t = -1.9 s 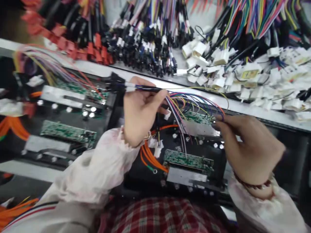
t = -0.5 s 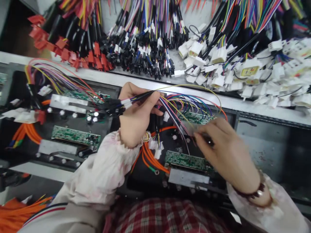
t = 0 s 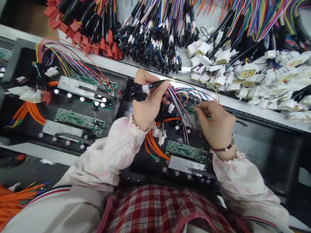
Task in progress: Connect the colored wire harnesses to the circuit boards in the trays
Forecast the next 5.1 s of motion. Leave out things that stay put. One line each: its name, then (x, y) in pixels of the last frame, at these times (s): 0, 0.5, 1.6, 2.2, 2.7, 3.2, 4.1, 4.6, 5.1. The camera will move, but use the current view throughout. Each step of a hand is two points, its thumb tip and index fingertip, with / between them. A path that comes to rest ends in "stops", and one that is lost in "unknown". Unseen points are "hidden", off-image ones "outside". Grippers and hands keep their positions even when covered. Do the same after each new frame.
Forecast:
left hand: (176, 81)/(158, 85) (174, 82)/(160, 86) (177, 82)/(164, 88) (173, 82)/(162, 86) (174, 82)/(161, 86) (173, 81)/(161, 86) (172, 80)/(164, 88) (173, 83)/(161, 87) (177, 81)/(161, 88)
right hand: (196, 109)/(195, 109) (195, 110)/(195, 109) (204, 110)/(204, 111) (200, 109)/(200, 109) (195, 109)/(195, 109) (200, 119)/(200, 120) (198, 111)/(197, 111) (198, 108)/(200, 107) (187, 105)/(185, 100)

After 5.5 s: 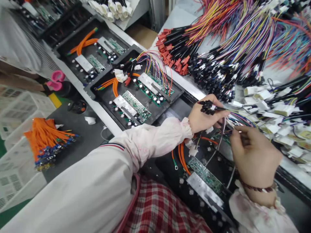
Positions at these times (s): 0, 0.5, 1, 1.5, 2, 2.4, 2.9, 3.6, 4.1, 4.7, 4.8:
left hand: (238, 113)/(221, 108) (238, 108)/(221, 108) (234, 111)/(221, 109) (234, 111)/(223, 111) (239, 113)/(226, 114) (235, 111)/(224, 111) (233, 108)/(225, 110) (240, 111)/(226, 113) (237, 109)/(225, 113) (233, 111)/(221, 109) (232, 112)/(221, 109)
right hand: (232, 133)/(233, 130) (260, 155)/(260, 154) (250, 149)/(250, 150) (249, 149)/(250, 150) (247, 146)/(251, 148) (237, 148)/(236, 150) (238, 142)/(235, 140) (238, 142)/(236, 140) (251, 152)/(242, 149) (233, 128)/(230, 120) (233, 133)/(232, 124)

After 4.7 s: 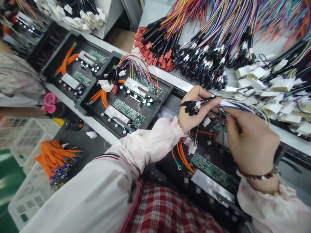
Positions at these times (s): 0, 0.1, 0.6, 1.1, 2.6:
wire harness with black connectors: (208, 100) (209, 102) (208, 101) (208, 101) (207, 107)
left hand: (225, 100)/(211, 100) (224, 101)/(212, 100) (223, 99)/(214, 101) (223, 98)/(212, 101) (212, 104)/(209, 108)
right hand: (228, 118)/(225, 110) (230, 123)/(228, 114) (243, 133)/(241, 130) (235, 130)/(232, 128) (244, 138)/(246, 136)

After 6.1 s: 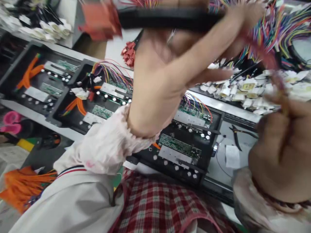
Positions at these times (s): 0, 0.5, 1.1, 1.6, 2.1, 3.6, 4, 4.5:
wire harness with red connector: (170, 19) (174, 106) (154, 91) (155, 97) (156, 94) (152, 92) stops
left hand: (186, 37)/(216, 25) (190, 113)/(180, 107) (176, 97)/(164, 91) (177, 98)/(167, 95) (173, 97)/(163, 93) (169, 90)/(159, 89) stops
right hand: (259, 123)/(267, 93) (200, 122)/(197, 123) (231, 130)/(231, 129) (215, 124)/(215, 124) (223, 139)/(222, 138) (209, 117)/(206, 116) (207, 115)/(205, 115) (211, 142)/(214, 143)

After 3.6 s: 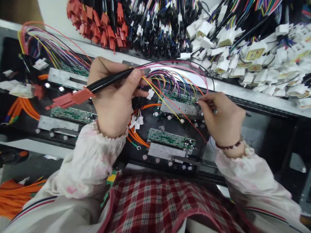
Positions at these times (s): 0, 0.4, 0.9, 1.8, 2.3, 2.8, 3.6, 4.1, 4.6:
wire harness with red connector: (119, 76) (122, 79) (118, 75) (114, 77) (115, 74) (148, 89) (153, 94) (149, 93) (145, 91)
black tray with circuit boards: (160, 126) (160, 126) (160, 126) (160, 126) (160, 126) (160, 126) (160, 126) (159, 119) (111, 111)
left hand: (145, 70)/(128, 69) (145, 70)/(128, 71) (143, 67)/(127, 69) (143, 69)/(126, 67) (140, 70)/(122, 67) (140, 85)/(142, 82) (140, 96)/(146, 96) unknown
right hand: (204, 105)/(201, 102) (201, 102)/(200, 101) (206, 134)/(209, 133) (213, 112)/(211, 110) (207, 107)/(210, 104) (170, 95)/(167, 94) (178, 126)/(176, 119) (215, 113)/(211, 106) (291, 171)/(296, 176)

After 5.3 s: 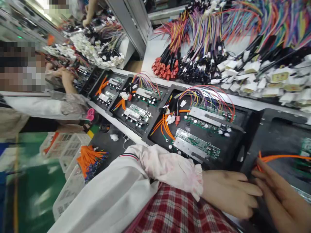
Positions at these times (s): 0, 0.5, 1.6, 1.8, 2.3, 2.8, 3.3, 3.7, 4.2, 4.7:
wire harness with white connector: hidden hidden hidden (291, 130) (231, 101) (208, 97) (206, 97) (207, 97) (206, 98) (207, 101)
black tray with circuit boards: (289, 165) (302, 179) (238, 157) (238, 155) stops
left hand: (249, 207)/(240, 213) (230, 197)/(221, 194) (205, 176)/(194, 166) (280, 154)/(287, 137) (250, 118)/(236, 106) (231, 100)/(214, 97) (229, 99)/(212, 98) (228, 99)/(214, 98) (226, 98)/(213, 98) (229, 98)/(215, 100)
right hand: (254, 184)/(257, 160) (241, 169)/(236, 150) unknown

